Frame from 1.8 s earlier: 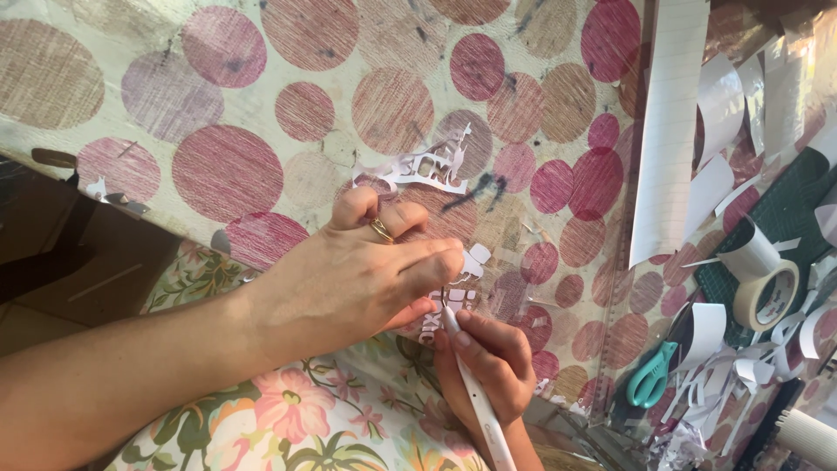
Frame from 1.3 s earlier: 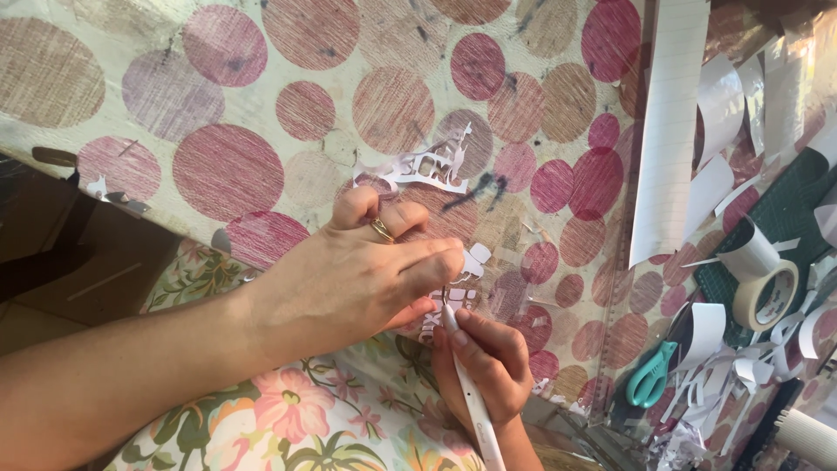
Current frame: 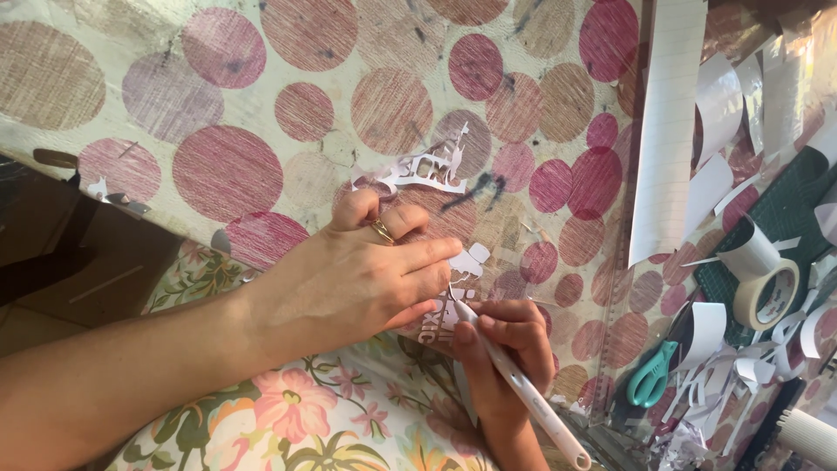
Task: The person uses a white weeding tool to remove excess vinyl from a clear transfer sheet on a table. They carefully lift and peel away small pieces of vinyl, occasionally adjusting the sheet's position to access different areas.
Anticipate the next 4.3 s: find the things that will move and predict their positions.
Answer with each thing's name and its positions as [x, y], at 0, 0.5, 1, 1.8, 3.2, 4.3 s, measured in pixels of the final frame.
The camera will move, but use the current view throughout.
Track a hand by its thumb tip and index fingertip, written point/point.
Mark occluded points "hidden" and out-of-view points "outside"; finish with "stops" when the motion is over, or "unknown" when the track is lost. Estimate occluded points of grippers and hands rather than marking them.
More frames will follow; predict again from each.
white weeding tool: [518, 381] [530, 375] stops

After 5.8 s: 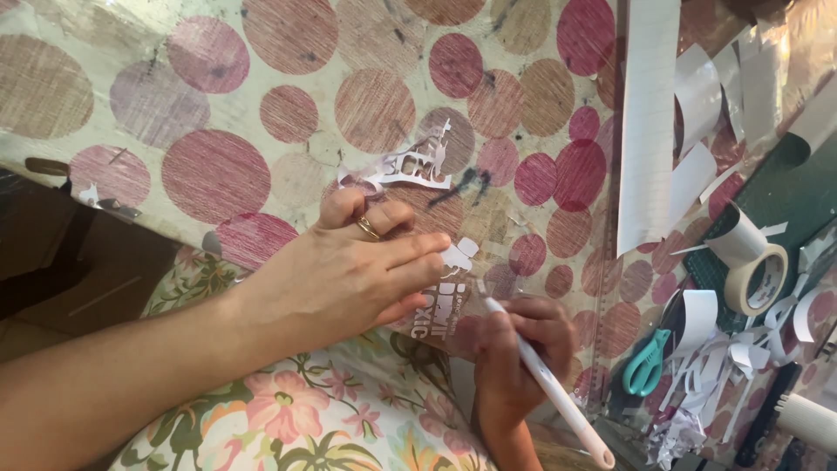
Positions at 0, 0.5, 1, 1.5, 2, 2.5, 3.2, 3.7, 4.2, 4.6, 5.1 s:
white weeding tool: [545, 379] [564, 411] [523, 384] [506, 382] [498, 387] [526, 400] [546, 403] [545, 407] [544, 406] [551, 407] [604, 415]
clear transfer sheet with white lettering: [442, 290] [442, 290] [442, 290] [437, 311] [436, 295] [442, 295] [442, 295] [442, 295] [442, 295] [441, 298] [458, 295]
peeled white vinyl piece with letter cutouts: [411, 162] [408, 162] [407, 154] [409, 147] [422, 157] [382, 189] [369, 131] [344, 95] [404, 99] [394, 105] [394, 105]
left hand: [416, 299]/[440, 264] [411, 305]/[431, 266] [414, 309]/[435, 261] [412, 317]/[420, 271] [413, 261]/[425, 252] [363, 223]/[389, 231] [350, 163]/[340, 164] [353, 122]/[338, 112] [392, 152]/[400, 130] [417, 281]/[420, 283] [425, 297]/[453, 280]
right hand: [504, 314]/[517, 335] [550, 362]/[568, 342] [501, 339]/[516, 318] [476, 321]/[495, 321] [473, 326]/[503, 326] [508, 338]/[529, 342] [535, 342]/[552, 343] [535, 346]/[549, 346] [534, 350]/[541, 335] [532, 341]/[558, 343] [550, 351]/[559, 355]

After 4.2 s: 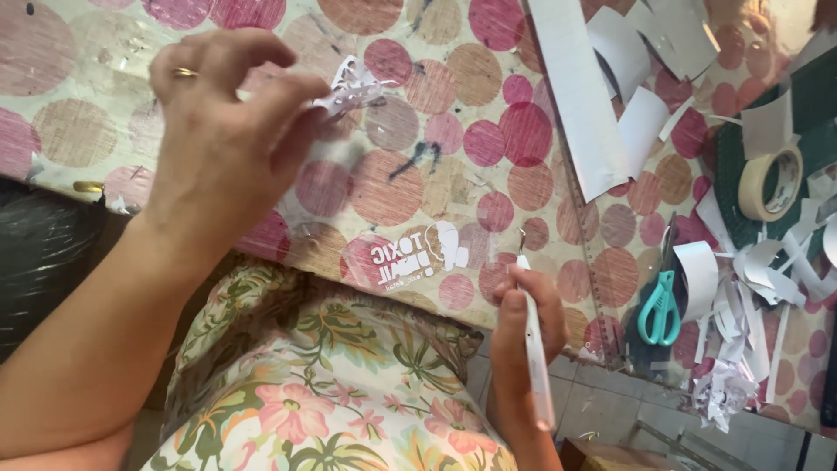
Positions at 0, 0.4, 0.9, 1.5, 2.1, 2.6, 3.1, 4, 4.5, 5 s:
white weeding tool: [534, 340] [542, 343] [583, 328] [530, 297] [526, 296] [528, 293] [529, 293] [528, 295] stops
left hand: [327, 118]/[325, 96] [379, 231]/[383, 234] [394, 249]/[418, 234] [384, 249]/[441, 223] [403, 233]/[425, 223] [398, 238]/[439, 221] [397, 240]/[441, 222] [388, 245]/[435, 220] [396, 226]/[427, 220] [400, 221]/[430, 221]
right hand: [514, 290]/[516, 274] [514, 286]/[535, 279] [523, 283]/[531, 284] [467, 259]/[483, 267] [463, 259]/[483, 273] stops

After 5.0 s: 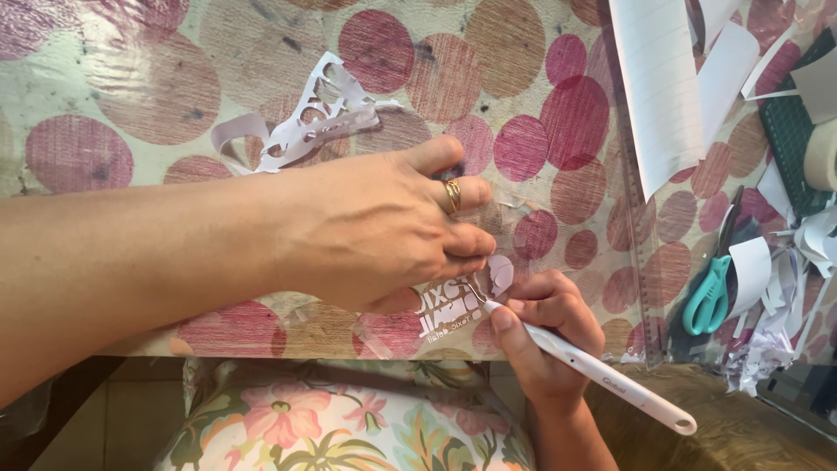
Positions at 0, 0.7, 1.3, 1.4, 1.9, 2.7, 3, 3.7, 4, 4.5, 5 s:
white weeding tool: [587, 365] [585, 378] [585, 380] [586, 380] [622, 357] [489, 380] [483, 378] [566, 440] [578, 436] [558, 422] [634, 460]
clear transfer sheet with white lettering: [458, 297] [458, 297] [458, 297] [458, 297] [461, 298] [473, 286] stops
left hand: [424, 279]/[459, 266] [422, 283]/[464, 263] [417, 292]/[466, 262] [420, 286]/[463, 265] [412, 305]/[476, 259] [430, 328]/[475, 265] [435, 329]/[465, 264] [423, 312]/[455, 267] [426, 313]/[467, 255] [419, 304]/[449, 261] [433, 293]/[438, 272]
right hand: [500, 311]/[526, 326] [497, 316]/[520, 329] [498, 317]/[522, 330] [498, 318]/[522, 333] [537, 323]/[554, 334] [476, 309]/[491, 294] [473, 302]/[484, 289] [552, 339]/[563, 340] [587, 357]/[589, 352] [580, 364]/[592, 359] [547, 387]/[573, 381]

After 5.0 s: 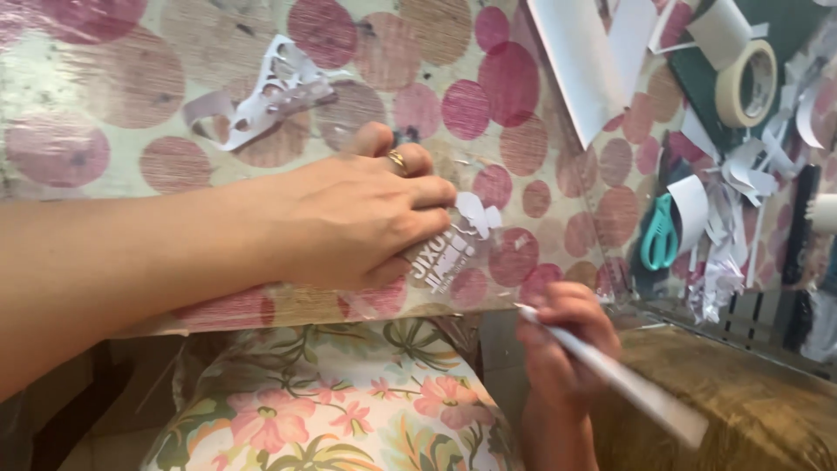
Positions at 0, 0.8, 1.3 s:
white weeding tool: [609, 372] [554, 300] [591, 304]
right hand: [525, 327]/[547, 315] [465, 269]/[487, 276] [515, 275]/[526, 273]

